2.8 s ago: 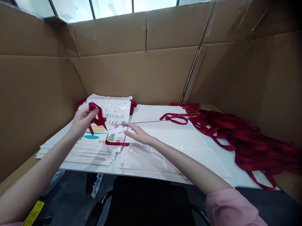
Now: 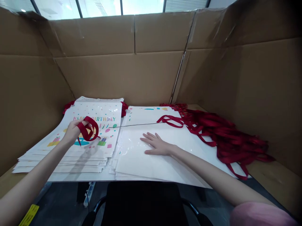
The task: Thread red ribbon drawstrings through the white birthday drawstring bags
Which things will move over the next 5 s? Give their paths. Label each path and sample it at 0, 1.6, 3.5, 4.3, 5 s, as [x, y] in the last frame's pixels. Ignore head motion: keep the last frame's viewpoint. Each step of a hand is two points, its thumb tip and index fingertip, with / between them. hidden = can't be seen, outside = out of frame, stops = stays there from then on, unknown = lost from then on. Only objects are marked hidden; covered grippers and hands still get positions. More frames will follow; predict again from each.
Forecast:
white birthday drawstring bag: [163, 157] [167, 159] [223, 101] [173, 151] [157, 153]
red ribbon drawstring: hidden [141, 134] hidden [112, 123] [109, 128]
right hand: [145, 153]/[140, 139] [234, 119]/[241, 124] [279, 91]/[268, 100] [222, 168]/[218, 162] [147, 157]/[142, 145]

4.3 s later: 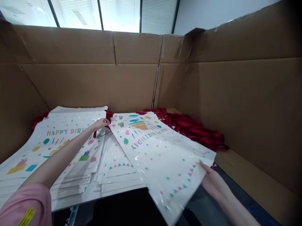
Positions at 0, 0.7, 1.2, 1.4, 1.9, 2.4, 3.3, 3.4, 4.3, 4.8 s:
white birthday drawstring bag: [158, 154] [143, 158] stops
red ribbon drawstring: [95, 134] [93, 140] [117, 105] [125, 92] [148, 69] [131, 109] [141, 135] [142, 135] [150, 133] [149, 130]
thin metal threading rod: hidden hidden hidden hidden hidden hidden hidden hidden [142, 91] [112, 108]
red ribbon drawstring: hidden hidden hidden hidden hidden hidden hidden hidden [148, 101] [146, 116]
left hand: [110, 124]/[110, 124] [108, 128]/[110, 126] [117, 105]/[121, 104] [125, 91]/[130, 88] [140, 50]/[158, 39] [85, 107]/[91, 103] [132, 125]/[130, 127] [133, 124]/[131, 126] [142, 90]/[141, 91] [136, 102]/[134, 104]
right hand: [195, 163]/[192, 158] [132, 165]/[127, 154] [126, 175]/[119, 161] [126, 174]/[119, 160] [133, 112]/[144, 92] [171, 108]/[178, 113] [130, 122]/[130, 129] [132, 123]/[135, 129] [134, 141]/[130, 143] [149, 112]/[148, 115]

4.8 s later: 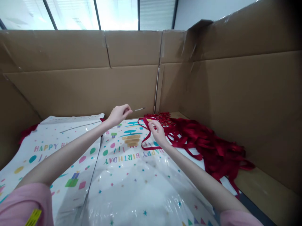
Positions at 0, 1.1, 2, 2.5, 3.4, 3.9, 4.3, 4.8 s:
white birthday drawstring bag: [144, 176] [144, 176] [144, 176] [144, 176] [141, 170] [140, 169] stops
red ribbon drawstring: [149, 148] [146, 155] [164, 178] [210, 159] [229, 223] outside [225, 222] [227, 223]
thin metal threading rod: [101, 122] [69, 178] [105, 202] [189, 128] [215, 215] outside outside outside
left hand: [132, 112]/[130, 114] [113, 150]/[120, 146] [132, 157]/[139, 153] [141, 189]/[143, 167] [177, 190]/[176, 184] [171, 181]/[173, 186] [180, 186]/[178, 184] [183, 185]/[181, 184]
right hand: [149, 124]/[148, 127] [137, 144]/[138, 144] [154, 139]/[153, 140] [180, 126]/[190, 129] [197, 190]/[202, 188] [198, 189]/[203, 189] [193, 185]/[196, 186] [193, 188]/[196, 187]

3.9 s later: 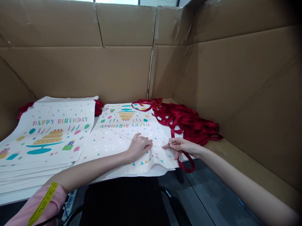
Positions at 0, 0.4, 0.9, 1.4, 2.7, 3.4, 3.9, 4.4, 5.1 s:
red ribbon drawstring: [188, 166] [185, 166] [186, 166] [187, 167] [185, 166] [183, 172] [175, 161] [176, 159] [187, 160]
thin metal threading rod: [184, 173] [181, 175] [180, 170] [185, 172] [197, 174] [199, 184] [193, 194] [205, 200] [226, 162]
left hand: [152, 145]/[153, 148] [157, 146]/[157, 146] [161, 147]/[159, 147] [160, 145]/[159, 147] [160, 150]/[158, 150] [156, 160]/[157, 157] [154, 160]/[156, 159] [154, 159]/[157, 159] [161, 157]/[161, 146]
right hand: [169, 146]/[175, 148] [167, 144]/[171, 147] [167, 146]/[170, 148] [165, 146]/[168, 149] [160, 151]/[164, 147] [159, 151]/[164, 154] [159, 154]/[164, 156] [162, 161]/[169, 165] [163, 154]/[169, 154]

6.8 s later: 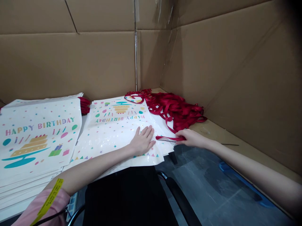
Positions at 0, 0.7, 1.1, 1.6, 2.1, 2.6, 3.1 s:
red ribbon drawstring: [172, 139] [170, 137] [166, 133] [169, 133] [168, 131] [169, 130] [173, 126]
thin metal threading rod: [191, 141] [170, 138] [157, 136] [148, 135] hidden hidden hidden
left hand: [156, 141]/[155, 130] [156, 141]/[155, 130] [158, 138]/[156, 129] [145, 141]/[144, 127] [142, 142]/[140, 128] [122, 142]/[122, 129] [98, 133]/[97, 135]
right hand: [176, 142]/[180, 142] [176, 139]/[177, 139] [174, 134]/[169, 135] [179, 133]/[176, 133] [172, 131]/[167, 131] [175, 130]/[169, 132] [175, 127]/[170, 121]

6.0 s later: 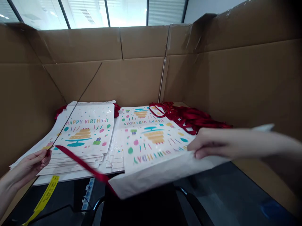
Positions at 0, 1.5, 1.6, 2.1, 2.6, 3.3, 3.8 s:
red ribbon drawstring: [83, 163] [114, 134] [114, 136] [112, 130] [111, 135] [102, 132] [106, 135]
thin metal threading rod: [75, 105] [107, 102] [107, 101] [103, 110] [101, 126] [96, 126] [99, 125]
left hand: [51, 152]/[49, 154] [117, 129]/[115, 126] [118, 130]/[115, 123] [99, 122]/[102, 120] [98, 133]/[97, 131] [121, 133]/[119, 135] [124, 132]/[123, 136]

